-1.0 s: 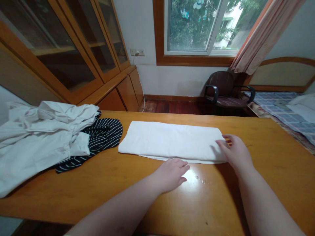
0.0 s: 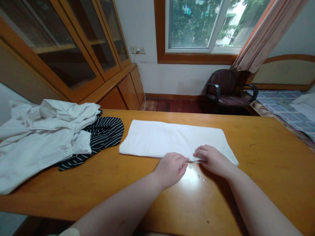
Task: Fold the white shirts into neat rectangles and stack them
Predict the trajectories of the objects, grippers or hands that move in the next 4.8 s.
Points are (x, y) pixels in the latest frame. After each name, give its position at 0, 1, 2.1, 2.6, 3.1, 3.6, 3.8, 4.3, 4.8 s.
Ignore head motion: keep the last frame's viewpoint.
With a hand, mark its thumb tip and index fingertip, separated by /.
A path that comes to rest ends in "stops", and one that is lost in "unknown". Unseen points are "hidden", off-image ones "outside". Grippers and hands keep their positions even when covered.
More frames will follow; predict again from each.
right hand: (203, 160)/(194, 158) (220, 154)/(227, 155) (231, 141)/(235, 145) (196, 152)/(197, 140) (172, 132)/(174, 122) (183, 134)/(187, 125) (195, 133)/(200, 125) (202, 131)/(214, 126) (180, 137)/(183, 126)

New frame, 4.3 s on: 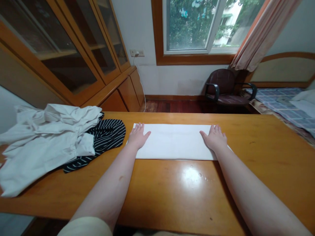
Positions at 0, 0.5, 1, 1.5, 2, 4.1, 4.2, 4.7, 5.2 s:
folded white shirt: (177, 141) (177, 142) (177, 141) (177, 141) (178, 142) (169, 150) (171, 148) (177, 144) (179, 144)
left hand: (150, 131)/(142, 124) (175, 141)/(173, 131) (145, 139)/(142, 131) (137, 142)/(129, 134) (132, 138)/(130, 134) (147, 154)/(143, 154) (149, 148)/(146, 148) (160, 145)/(160, 140) (163, 148)/(163, 142)
right hand: (202, 131)/(213, 125) (181, 137)/(183, 126) (191, 134)/(197, 126) (191, 134)/(197, 126) (190, 134)/(196, 126) (178, 203)/(164, 169) (175, 205)/(163, 166) (187, 150)/(186, 146) (192, 142)/(190, 142)

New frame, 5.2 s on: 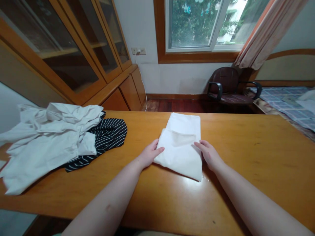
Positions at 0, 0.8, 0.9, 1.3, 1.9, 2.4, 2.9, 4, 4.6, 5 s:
left hand: (165, 148)/(165, 142) (167, 141)/(167, 140) (167, 142)/(164, 134) (164, 144)/(164, 135) (176, 164)/(176, 146) (179, 168)/(174, 143) (175, 159)/(170, 140) (173, 156)/(166, 140) (195, 173)/(185, 150) (168, 158)/(167, 144)
right hand: (195, 142)/(193, 142) (195, 137)/(197, 136) (195, 137)/(195, 136) (195, 139)/(197, 139) (197, 139)/(196, 139) (179, 152)/(177, 142) (189, 144)/(193, 135) stops

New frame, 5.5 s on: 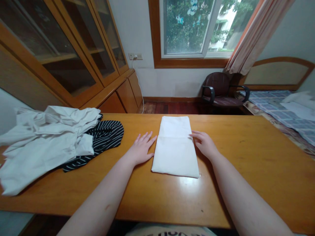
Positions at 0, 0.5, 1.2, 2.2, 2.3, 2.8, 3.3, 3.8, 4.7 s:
folded white shirt: (176, 146) (174, 147) (174, 144) (170, 136) (170, 136) (171, 138) (170, 144) stops
left hand: (151, 152)/(156, 137) (155, 153)/(159, 139) (155, 148)/(159, 141) (151, 138)/(152, 145) (155, 140)/(154, 143) (157, 144)/(155, 137) (156, 146)/(151, 148) (152, 146)/(149, 146) (167, 143)/(165, 140)
right hand: (196, 139)/(190, 135) (193, 148)/(184, 141) (189, 142)/(185, 141) (184, 146)/(182, 140) (183, 145)/(183, 140) (186, 141)/(187, 145) (186, 145)/(188, 143) (186, 142)/(188, 137) (174, 139)/(176, 138)

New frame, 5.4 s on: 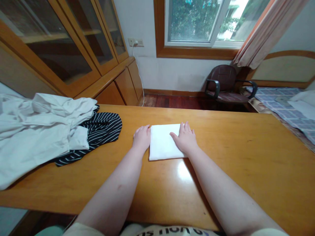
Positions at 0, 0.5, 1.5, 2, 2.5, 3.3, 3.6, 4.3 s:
folded white shirt: (168, 142) (169, 144) (168, 148) (167, 148) (168, 148) (168, 146) (168, 146) (172, 140)
left hand: (149, 129)/(150, 126) (153, 131)/(154, 126) (151, 125)/(150, 128) (153, 129)/(151, 131) (173, 145)/(172, 134) (165, 136)/(158, 126) (165, 136)/(158, 126) (176, 151)/(170, 131)
right hand: (171, 132)/(182, 123) (180, 126)/(182, 125) (177, 127)/(178, 131) (184, 122)/(179, 130) (174, 131)/(172, 129) (175, 132)/(175, 126) (174, 132)/(174, 126) (178, 133)/(177, 125)

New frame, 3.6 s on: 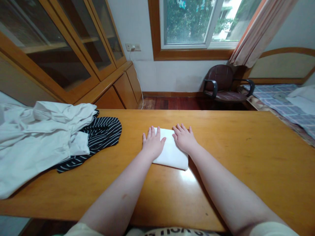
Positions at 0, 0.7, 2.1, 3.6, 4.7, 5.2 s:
folded white shirt: (168, 147) (172, 142) (191, 133) (261, 136) stops
crumpled white shirt: (37, 145) (37, 145) (37, 145) (37, 145) (20, 145) hidden
left hand: (164, 137)/(158, 128) (177, 153)/(169, 133) (156, 132)/(154, 126) (155, 133)/(154, 127) (67, 132)/(42, 128) unknown
right hand: (173, 134)/(173, 127) (177, 135)/(176, 126) (176, 135)/(180, 124) (244, 134)/(242, 125) (203, 133)/(203, 138) (202, 133)/(202, 137)

